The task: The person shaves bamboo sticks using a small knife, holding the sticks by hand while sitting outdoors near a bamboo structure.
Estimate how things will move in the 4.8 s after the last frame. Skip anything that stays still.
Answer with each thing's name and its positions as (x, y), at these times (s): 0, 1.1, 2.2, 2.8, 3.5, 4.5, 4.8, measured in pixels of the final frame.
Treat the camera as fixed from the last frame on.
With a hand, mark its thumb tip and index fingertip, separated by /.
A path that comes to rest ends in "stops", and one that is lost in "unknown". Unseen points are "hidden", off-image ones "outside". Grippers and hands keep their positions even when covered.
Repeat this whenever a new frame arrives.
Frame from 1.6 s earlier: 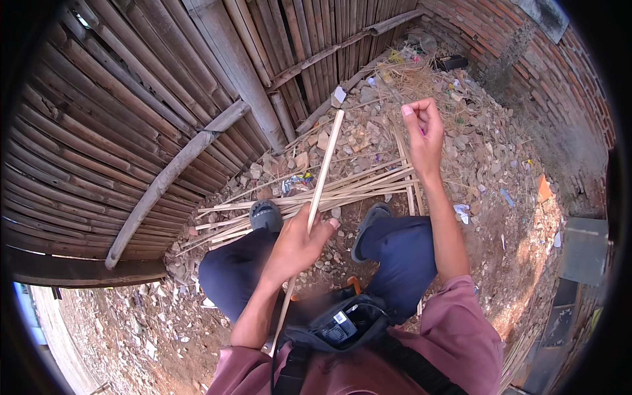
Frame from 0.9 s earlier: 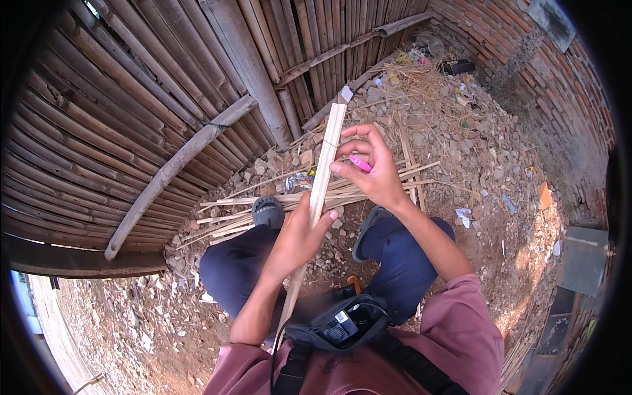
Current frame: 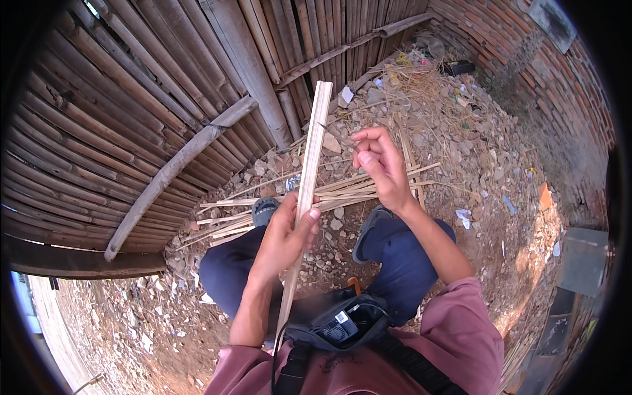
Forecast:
long flat bamboo strip: (305, 197) (304, 186) stops
small pink-handled knife: (351, 148) (319, 195) stops
left hand: (319, 210)/(320, 207) (306, 197)/(312, 213) (309, 197)/(314, 210) (303, 197)/(311, 214) stops
right hand: (356, 155)/(355, 139) (323, 204)/(333, 197) stops

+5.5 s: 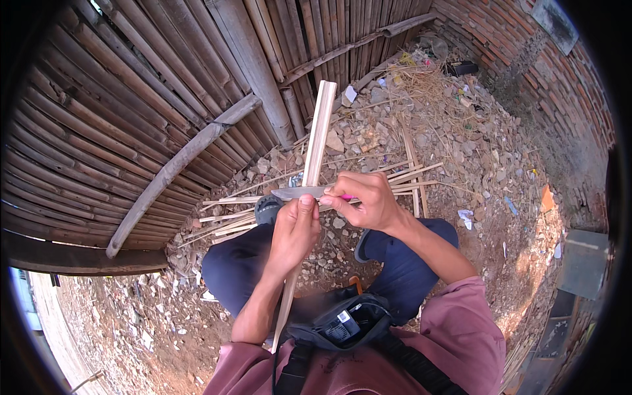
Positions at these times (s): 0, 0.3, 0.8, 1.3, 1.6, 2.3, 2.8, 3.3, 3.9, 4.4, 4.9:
long flat bamboo strip: (310, 183) (309, 182) (311, 179) (310, 181) (311, 177) (307, 206) (307, 204) (309, 203) stops
small pink-handled knife: (322, 193) (321, 192) (321, 189) (320, 191) (322, 187) (321, 193) (337, 155) (340, 174) (326, 183) (339, 153) (338, 153)
left hand: (305, 193)/(316, 218) (304, 192)/(315, 217) (302, 190)/(315, 218) (304, 193)/(317, 216) (303, 189)/(315, 218) (336, 208)/(328, 211) (335, 209)/(316, 218) (330, 207)/(319, 206) (317, 201)/(308, 190) (319, 202)/(309, 188) (322, 205)/(313, 189)
right hand: (325, 199)/(336, 197) (324, 200)/(335, 198) (325, 197)/(336, 193) (324, 199)/(335, 196) (326, 196)/(339, 195) (325, 199)/(336, 197) (338, 162)/(352, 163) (345, 175)/(343, 168) (341, 184)/(334, 183) (350, 161)/(344, 160) (348, 157)/(344, 157)

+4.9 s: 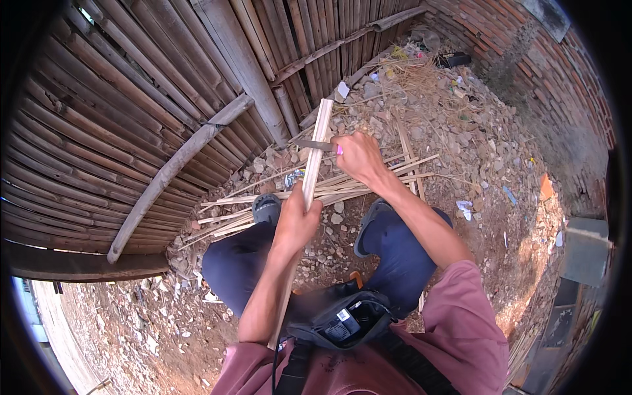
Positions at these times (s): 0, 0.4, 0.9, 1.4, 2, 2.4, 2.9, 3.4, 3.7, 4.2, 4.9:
long flat bamboo strip: (307, 195) (310, 195) (323, 202) (313, 193) (324, 207) (354, 186) (331, 168) (319, 150) (321, 152) (309, 157) (312, 155)
small pink-handled knife: (332, 148) (334, 142) (396, 110) (406, 108) (373, 108) (419, 82) (419, 104) (363, 148) (340, 158) (336, 167) (324, 169)
left hand: (317, 200)/(308, 185) (318, 199)/(309, 186) (325, 211)/(317, 192) (322, 207)/(320, 189) (319, 230)/(299, 200) (308, 299)/(287, 276) (291, 273)/(301, 289) (294, 215)/(312, 232) (299, 211)/(310, 231) (295, 214)/(302, 234) (299, 217)/(299, 225)
right hand: (342, 152)/(338, 151) (343, 143)/(340, 144) (393, 115)/(393, 118) (391, 111)/(373, 111) (354, 107)/(343, 118) (414, 65)/(401, 72) (397, 109)/(382, 97) (358, 149)/(350, 148) (342, 164)/(343, 160) (336, 172)/(340, 158) (330, 186)/(334, 180)

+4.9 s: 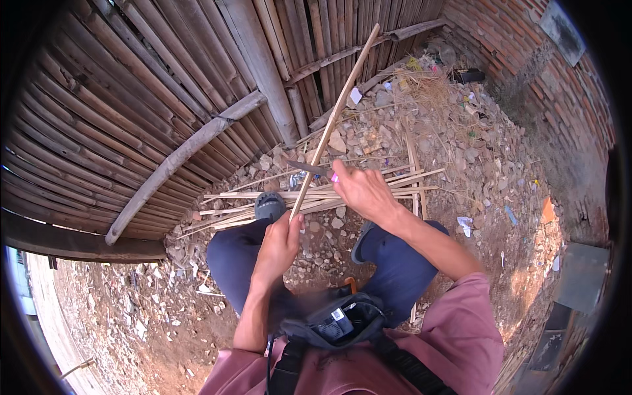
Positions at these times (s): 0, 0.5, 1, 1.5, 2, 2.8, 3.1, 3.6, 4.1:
long flat bamboo strip: (317, 158) (317, 163) (319, 160) (315, 161) (320, 160) (327, 160) (328, 160) (333, 160) (334, 162)
small pink-handled knife: (327, 173) (330, 177) (329, 175) (327, 172) (322, 175) (344, 156) (342, 155) (347, 153) (396, 131)
left hand: (299, 218)/(298, 227) (299, 218)/(300, 228) (300, 217)/(300, 227) (298, 216)/(298, 227) (305, 215)/(303, 222) (310, 215)/(307, 225) (308, 219)/(306, 226) (308, 228)/(304, 234) (305, 235)/(302, 241)
right hand: (332, 190)/(336, 185) (334, 183)/(342, 177) (339, 174)/(341, 169) (342, 169)/(339, 164) (337, 179)/(337, 177) (357, 158)/(353, 155) (357, 160)/(351, 155) (367, 152)/(358, 142) (403, 134)/(398, 131)

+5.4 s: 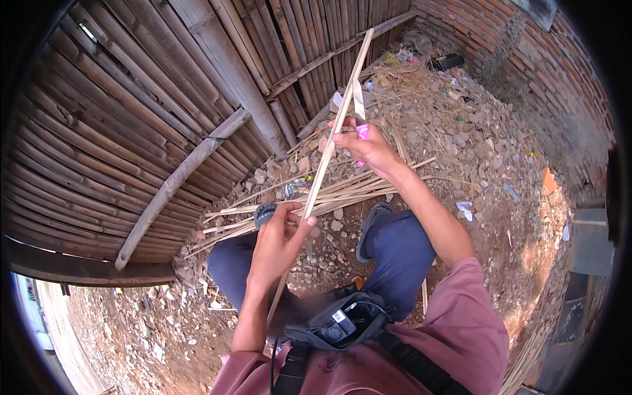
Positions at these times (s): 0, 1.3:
long flat bamboo strip: (323, 168) (302, 167)
small pink-handled knife: (360, 120) (307, 180)
left hand: (308, 219)/(300, 211) (291, 202)/(305, 209)
right hand: (335, 136)/(329, 126) (311, 189)/(318, 181)

